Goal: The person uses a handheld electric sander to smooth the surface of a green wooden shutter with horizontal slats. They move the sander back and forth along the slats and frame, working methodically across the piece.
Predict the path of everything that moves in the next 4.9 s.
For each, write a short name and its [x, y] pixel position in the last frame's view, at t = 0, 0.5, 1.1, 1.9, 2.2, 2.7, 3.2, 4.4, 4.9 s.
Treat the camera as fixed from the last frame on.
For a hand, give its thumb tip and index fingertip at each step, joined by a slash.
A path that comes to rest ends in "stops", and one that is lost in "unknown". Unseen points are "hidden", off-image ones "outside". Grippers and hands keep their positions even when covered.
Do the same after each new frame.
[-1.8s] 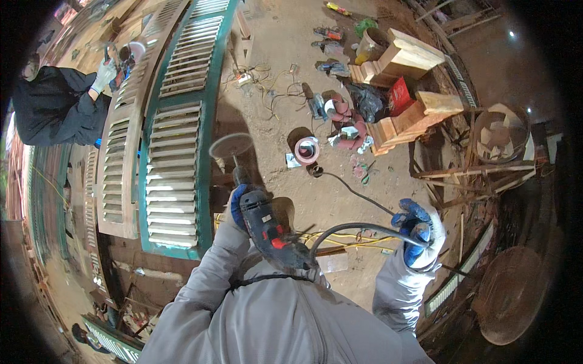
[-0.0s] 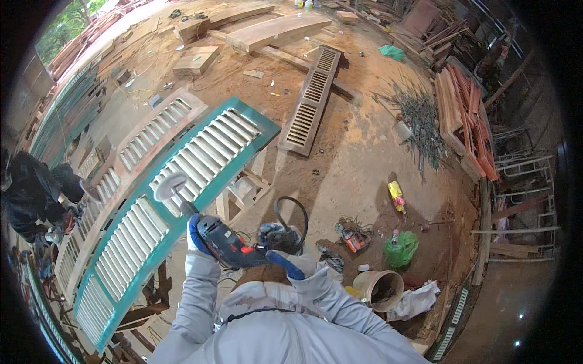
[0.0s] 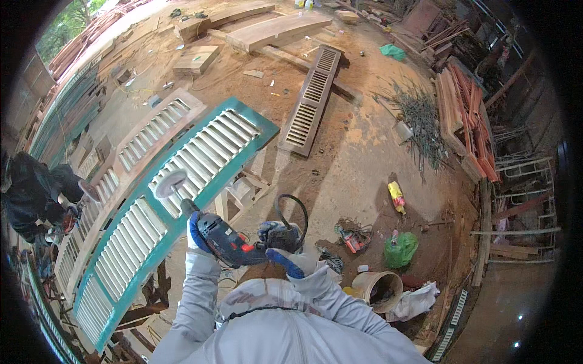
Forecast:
electric drill with sanding disc: [222, 240] [271, 175] [290, 115] [308, 100] [306, 99] [307, 105] [296, 96] [269, 84] [276, 90]
left hand: [195, 212]/[203, 222] [243, 163]/[251, 164] [263, 119]/[274, 115] [286, 119]/[291, 109] [283, 115]/[288, 107] [292, 124]/[291, 113] [290, 120]/[286, 110] [252, 102]/[254, 99] [260, 108]/[262, 105]
right hand: [268, 254]/[269, 229] [316, 162]/[310, 155] [313, 88]/[308, 87] [307, 69]/[300, 72] [305, 67]/[298, 71] [298, 73]/[292, 76] [274, 71]/[272, 75] [268, 61]/[266, 63] [278, 69]/[277, 70]

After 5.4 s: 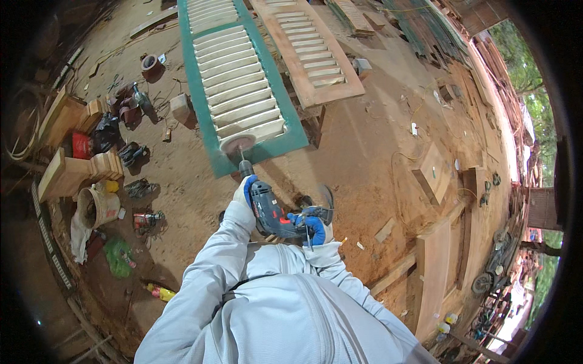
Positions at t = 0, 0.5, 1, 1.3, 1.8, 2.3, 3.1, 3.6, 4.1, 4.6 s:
electric drill with sanding disc: [267, 208] [287, 199] [262, 204] [256, 197] [263, 201] [266, 205] [289, 179] [305, 175] [296, 194] [275, 200]
left hand: [252, 175]/[257, 181] [277, 166]/[281, 173] [249, 172]/[254, 177] [241, 167]/[246, 175] [250, 169]/[255, 175] [250, 173]/[257, 180] [274, 153]/[282, 159] [293, 146]/[297, 153] [285, 161]/[290, 167] [262, 171]/[269, 176]
right hand: [306, 219]/[304, 215] [321, 216]/[319, 214] [294, 220]/[293, 214] [293, 216]/[292, 210] [299, 216]/[297, 214] [300, 218]/[298, 215] [323, 201]/[323, 198] [341, 196]/[340, 192] [334, 208]/[334, 202] [309, 213]/[308, 210]

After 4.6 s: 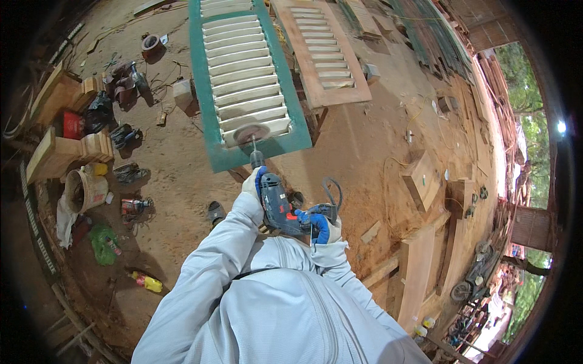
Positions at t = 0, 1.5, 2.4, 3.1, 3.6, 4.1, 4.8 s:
electric drill with sanding disc: [275, 200] [280, 183] [267, 177] [259, 186] [259, 193] [263, 191] [315, 171]
left hand: [262, 168]/[269, 174] [266, 149]/[272, 157] [252, 144]/[259, 150] [245, 153]/[251, 159] [242, 158]/[249, 163] [246, 157]/[253, 163] [297, 141]/[302, 148]
right hand: [311, 217]/[310, 214] [319, 189]/[321, 182] [305, 190]/[304, 186] [296, 196]/[296, 193] [292, 210]/[292, 203] [297, 206]/[297, 198] [352, 187]/[350, 183]

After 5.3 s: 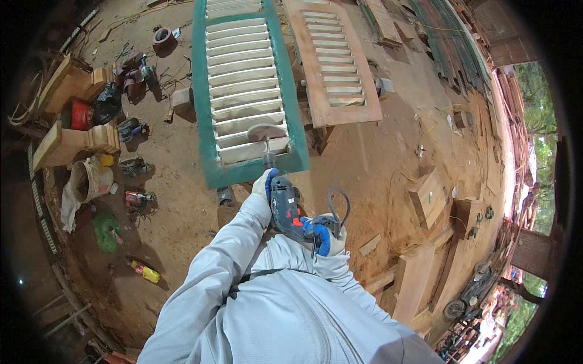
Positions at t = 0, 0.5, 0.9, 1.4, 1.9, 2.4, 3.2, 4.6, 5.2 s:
electric drill with sanding disc: [285, 205] [259, 214] [289, 211] [292, 210] [266, 220] [253, 226] [259, 215] [304, 194] [267, 203]
left hand: [273, 170]/[279, 177] [251, 181]/[256, 187] [278, 179]/[285, 183] [285, 182]/[292, 185] [260, 195]/[267, 197] [255, 201]/[261, 203] [269, 193]/[272, 193] [296, 161]/[299, 164] [263, 172]/[267, 175]
right hand: [316, 226]/[318, 221] [283, 241]/[285, 233] [306, 241]/[307, 234] [308, 245]/[309, 236] [279, 251]/[280, 239] [264, 263]/[263, 251] [264, 249]/[267, 245] [359, 218]/[358, 211] [305, 223]/[306, 218]

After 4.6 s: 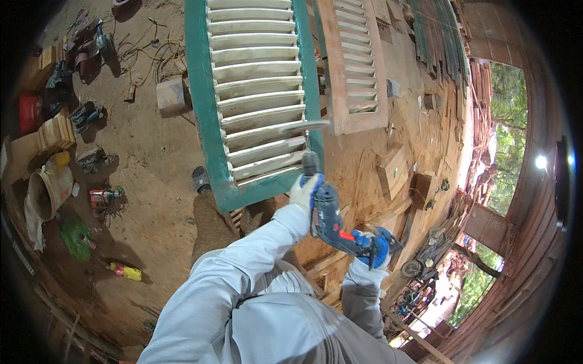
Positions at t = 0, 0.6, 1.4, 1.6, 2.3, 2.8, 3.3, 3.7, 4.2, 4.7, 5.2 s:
electric drill with sanding disc: [327, 213] [289, 221] [261, 230] [263, 233] [270, 229] [313, 206] [314, 206] [282, 220] [272, 217] [272, 218] [268, 222]
left hand: [317, 176]/[316, 176] [275, 183]/[278, 184] [254, 191]/[258, 187] [258, 201]/[259, 194] [250, 188]/[255, 189] [309, 162]/[311, 167] [310, 161]/[311, 166] [266, 175]/[272, 178] [253, 171]/[260, 173] [254, 169]/[260, 173] [252, 174]/[257, 177]
right hand: [379, 239]/[376, 231] [335, 245]/[333, 239] [296, 271]/[293, 262] [296, 276]/[292, 267] [307, 271]/[303, 262] [349, 243]/[346, 237] [349, 242]/[346, 236] [325, 250]/[321, 245] [318, 254]/[314, 246] [317, 255]/[313, 247] [312, 255]/[308, 248]

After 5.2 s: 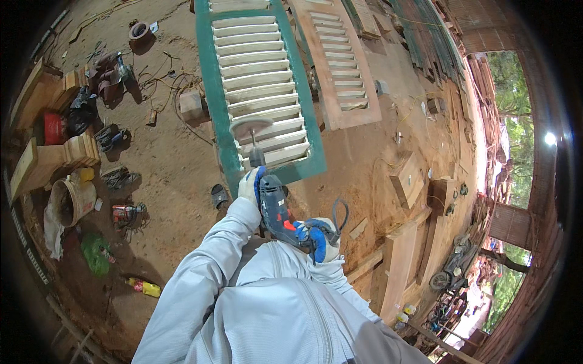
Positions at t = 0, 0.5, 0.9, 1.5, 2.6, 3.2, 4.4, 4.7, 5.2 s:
electric drill with sanding disc: [274, 204] [289, 205] [290, 207] [303, 202] [272, 196] [306, 183] [305, 175] [287, 183] [266, 190]
left hand: [259, 167]/[264, 170] [273, 170]/[280, 175] [272, 179]/[278, 181] [291, 171]/[296, 173] [259, 160]/[264, 164] [294, 147]/[299, 151] [284, 143]/[291, 147] [268, 150]/[275, 152] [244, 156]/[250, 157]
right hand: [316, 227]/[311, 222] [332, 221]/[328, 216] [328, 223]/[323, 217] [330, 224]/[327, 219] [309, 216]/[306, 210] [341, 201]/[338, 197] [343, 196]/[340, 191] [327, 205]/[324, 199] [305, 212]/[302, 205]

